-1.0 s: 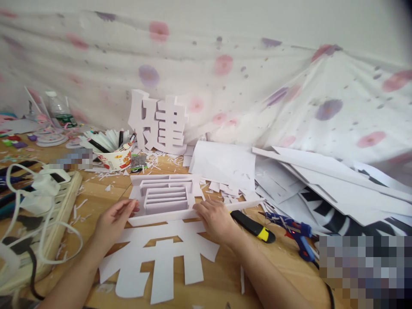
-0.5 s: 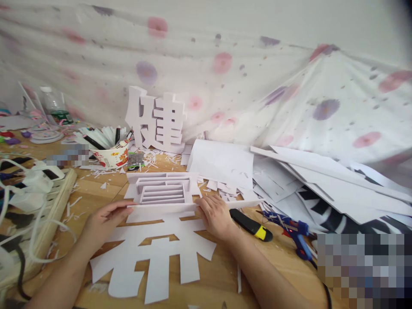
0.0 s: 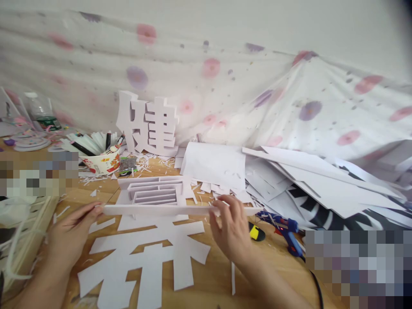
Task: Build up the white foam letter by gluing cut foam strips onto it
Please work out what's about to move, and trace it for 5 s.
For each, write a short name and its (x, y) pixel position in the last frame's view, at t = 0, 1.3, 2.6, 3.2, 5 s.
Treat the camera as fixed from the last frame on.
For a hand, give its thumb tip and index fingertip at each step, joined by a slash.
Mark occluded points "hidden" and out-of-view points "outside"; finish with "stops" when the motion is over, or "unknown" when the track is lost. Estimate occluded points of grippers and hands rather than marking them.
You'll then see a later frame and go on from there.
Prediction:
black and yellow utility knife: (254, 231) (219, 189) (220, 193) stops
right hand: (214, 211)/(210, 204) (227, 193)/(219, 192) (194, 211)/(192, 209) (194, 211)/(192, 209) (195, 217)/(191, 209)

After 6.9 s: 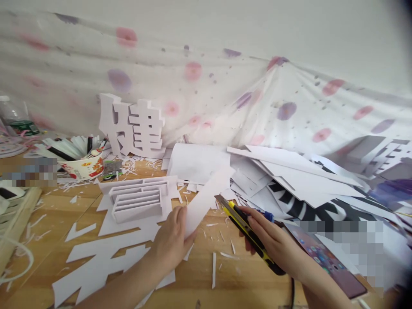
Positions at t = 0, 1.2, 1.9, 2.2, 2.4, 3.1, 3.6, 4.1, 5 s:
long white foam strip: (198, 209) (205, 222) (203, 226) stops
black and yellow utility knife: (251, 234) (214, 232) (216, 235) (218, 237) (220, 241) (226, 248) (217, 228) (213, 228) (217, 236)
left hand: (193, 228)/(190, 209) (198, 241)/(203, 236) stops
right hand: (249, 218)/(235, 207) (225, 241)/(210, 219) (238, 253)/(214, 228) (242, 260)/(216, 230) (246, 266)/(218, 233) (248, 267)/(225, 240) (223, 238)/(213, 218) (220, 237)/(209, 218) (239, 254)/(215, 227)

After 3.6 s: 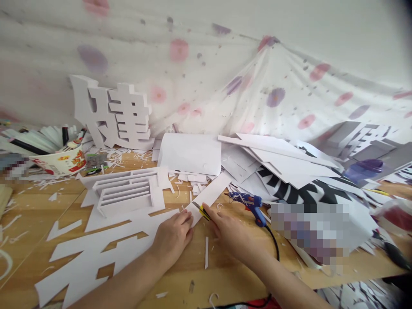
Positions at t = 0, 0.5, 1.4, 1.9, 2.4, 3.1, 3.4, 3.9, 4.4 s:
long white foam strip: (193, 212) (193, 213) (193, 214) (194, 212) (189, 215) (156, 234) (159, 226) (158, 218) (143, 215)
black and yellow utility knife: (207, 215) (203, 214) (208, 221) (218, 229) (216, 206) (218, 216) stops
blue hot glue gun: (252, 204) (252, 204) (252, 204) (252, 204) (252, 204) (252, 204) (250, 204) (249, 192) (213, 173)
left hand: (189, 226)/(193, 219) (189, 226)/(195, 221) (190, 227)/(194, 222) (187, 227)/(193, 218) (186, 225)/(191, 216) (179, 199)/(168, 177) (178, 195)/(170, 173) (169, 171)/(171, 171) (156, 169)/(154, 161)
right hand: (215, 223)/(204, 206) (211, 222)/(201, 205) (230, 236)/(206, 213) (228, 238)/(215, 221) (216, 215)/(205, 199) (241, 218)/(246, 226) (249, 209)/(258, 206) (243, 198)/(247, 201) (209, 177)/(203, 181)

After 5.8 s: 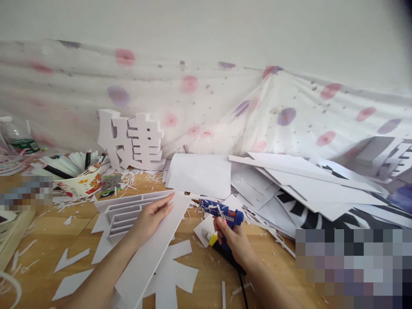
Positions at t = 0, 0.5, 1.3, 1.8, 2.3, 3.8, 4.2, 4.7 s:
long white foam strip: (156, 246) (155, 247) (153, 247) (154, 246) (156, 245) (158, 239) stops
blue hot glue gun: (222, 214) (219, 217) (215, 224) (211, 229) (209, 232) (207, 237) (206, 238) (205, 243)
left hand: (174, 203)/(174, 193) (173, 203)/(173, 193) (173, 202)/(173, 193) (172, 201)/(172, 192) (170, 199)/(169, 190) (162, 195)/(161, 187) stops
right hand: (217, 217)/(218, 228) (215, 220)/(218, 233) (211, 229)/(215, 241) (208, 234)/(209, 244) (205, 239)/(206, 243) (204, 245)/(205, 248) (203, 248)/(203, 249) (204, 253)/(201, 249)

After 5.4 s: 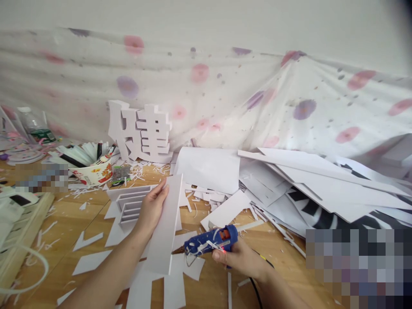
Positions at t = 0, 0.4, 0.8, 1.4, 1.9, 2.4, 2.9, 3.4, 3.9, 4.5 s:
long white foam strip: (165, 225) (165, 224) (165, 224) (165, 224) (168, 229) (173, 236) (157, 239) (151, 241) (150, 224) (141, 228)
blue hot glue gun: (212, 241) (211, 246) (211, 250) (267, 218) (277, 231) (283, 239) stops
left hand: (168, 186)/(165, 178) (167, 186)/(166, 178) (167, 186)/(165, 178) (168, 185)/(165, 177) (177, 189)/(174, 179) (189, 201)/(190, 183) (179, 208)/(188, 189) (171, 216)/(185, 196) (173, 217)/(188, 207) (102, 234)/(106, 226)
right hand: (212, 255)/(206, 250) (212, 259)/(202, 249) (213, 269)/(200, 254) (257, 222)/(259, 226) (273, 237)/(274, 238) (258, 227)/(259, 237) (204, 202)/(203, 206) (206, 197)/(208, 202) (187, 215)/(185, 214) (179, 221)/(180, 225)

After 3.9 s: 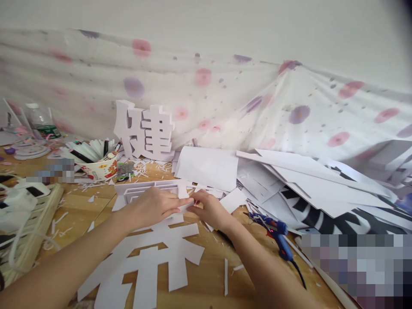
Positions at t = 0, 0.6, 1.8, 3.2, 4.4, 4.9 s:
long white foam strip: (158, 215) (148, 219) (149, 222) stops
left hand: (179, 209)/(192, 200) (114, 223)/(116, 216) (117, 224)/(117, 221) stops
right hand: (190, 208)/(188, 207) (182, 214)/(183, 217) (182, 217)/(184, 220) stops

